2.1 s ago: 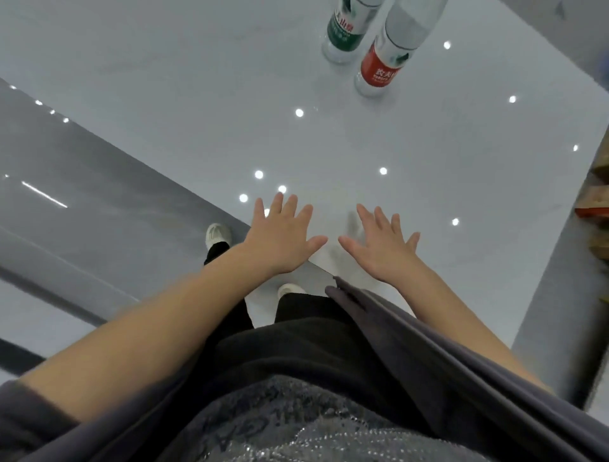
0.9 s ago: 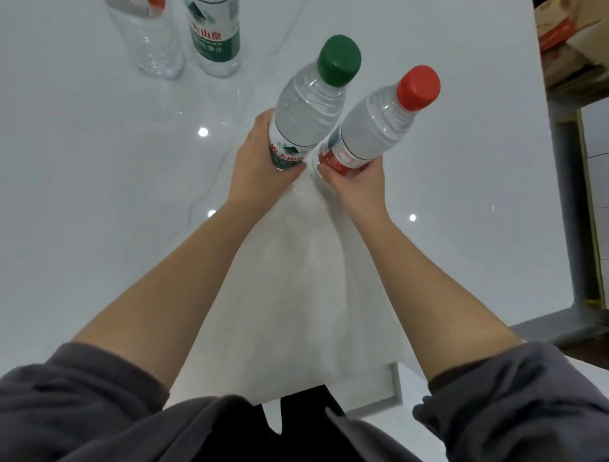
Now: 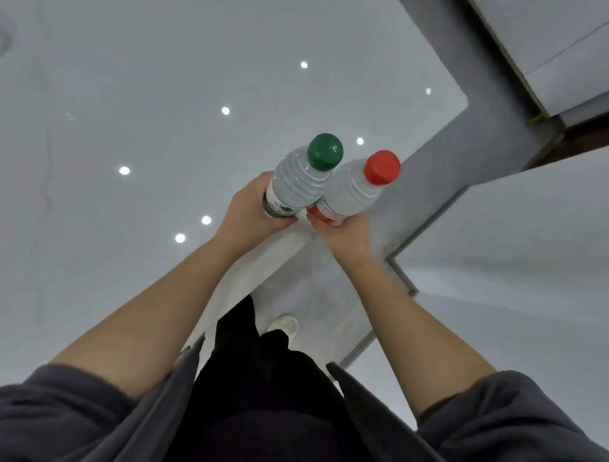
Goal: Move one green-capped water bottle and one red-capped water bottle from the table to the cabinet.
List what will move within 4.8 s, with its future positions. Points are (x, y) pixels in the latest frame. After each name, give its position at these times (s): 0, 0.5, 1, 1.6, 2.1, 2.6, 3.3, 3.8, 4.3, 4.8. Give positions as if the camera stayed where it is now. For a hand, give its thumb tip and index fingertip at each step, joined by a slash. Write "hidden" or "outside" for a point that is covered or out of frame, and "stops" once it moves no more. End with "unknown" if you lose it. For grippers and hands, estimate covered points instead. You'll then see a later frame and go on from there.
green-capped water bottle: (299, 179) (530, 301) hidden hidden hidden hidden outside outside outside outside
red-capped water bottle: (350, 191) (566, 354) hidden hidden hidden hidden outside outside outside outside
left hand: (298, 218)/(288, 186) (494, 348)/(504, 320) outside unknown
right hand: (309, 216)/(318, 201) (480, 335)/(503, 328) outside unknown

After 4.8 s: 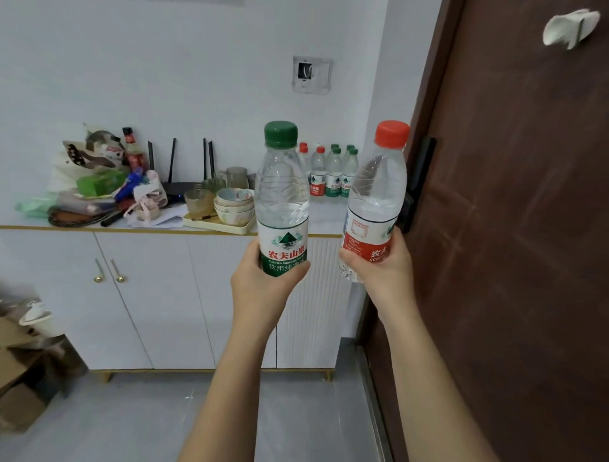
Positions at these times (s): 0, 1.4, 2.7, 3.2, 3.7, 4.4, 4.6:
green-capped water bottle: (283, 205) (322, 215) (334, 205) (334, 204) (331, 199) stops
red-capped water bottle: (374, 202) (358, 212) (359, 207) (358, 205) (353, 200) (353, 200) hidden
left hand: (307, 264)/(284, 240) (329, 211)/(320, 201) (337, 204)/(329, 192) (337, 204)/(327, 192) (330, 215)/(313, 205) (307, 256)/(280, 255) (300, 287)/(274, 285)
right hand: (338, 253)/(366, 221) (338, 210)/(350, 199) (342, 204)/(351, 197) (343, 202)/(354, 193) (339, 217)/(349, 205) (307, 254)/(299, 235) (301, 280)/(289, 264)

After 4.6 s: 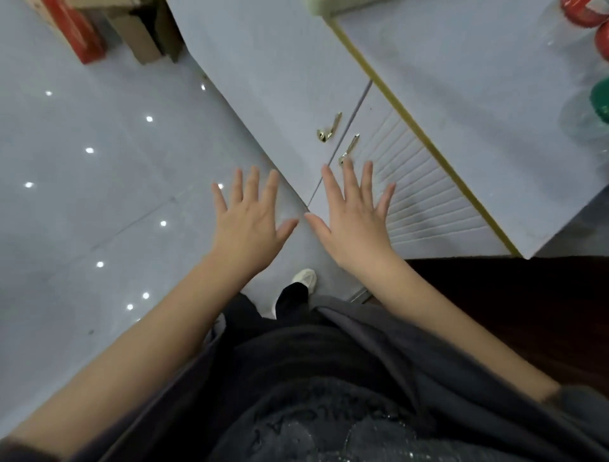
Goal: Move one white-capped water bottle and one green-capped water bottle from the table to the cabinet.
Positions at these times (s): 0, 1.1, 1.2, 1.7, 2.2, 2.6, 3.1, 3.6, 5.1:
left hand: (296, 215)/(270, 170) (6, 323)/outside outside outside outside outside outside outside outside
right hand: (308, 209)/(329, 160) (28, 303)/(25, 264) outside outside outside outside outside outside outside

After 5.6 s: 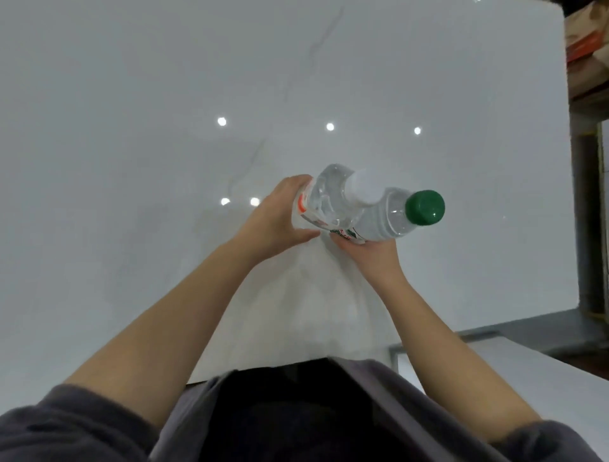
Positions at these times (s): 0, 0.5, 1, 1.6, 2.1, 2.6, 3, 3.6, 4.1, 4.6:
white-capped water bottle: (333, 197) (456, 365) outside hidden hidden hidden hidden outside outside outside
green-capped water bottle: (385, 216) (520, 424) outside hidden hidden hidden hidden outside outside outside
left hand: (321, 233)/(313, 185) (435, 387)/(439, 348) outside outside unknown
right hand: (330, 235)/(340, 222) (434, 390)/(443, 386) outside outside unknown

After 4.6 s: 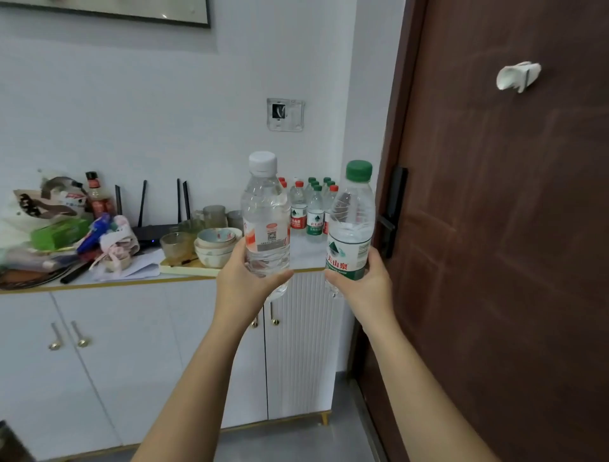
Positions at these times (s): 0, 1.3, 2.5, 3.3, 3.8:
white-capped water bottle: (266, 224) (280, 215) (283, 208) stops
green-capped water bottle: (350, 229) (303, 212) (299, 205) stops
left hand: (293, 273)/(264, 236) (290, 240)/(276, 228) (295, 228)/(279, 218) (294, 180)/(280, 171) (308, 186)/(301, 180)
right hand: (324, 275)/(348, 246) (295, 238)/(306, 228) (310, 228)/(340, 216) (316, 193)/(336, 174) (311, 171)/(316, 163)

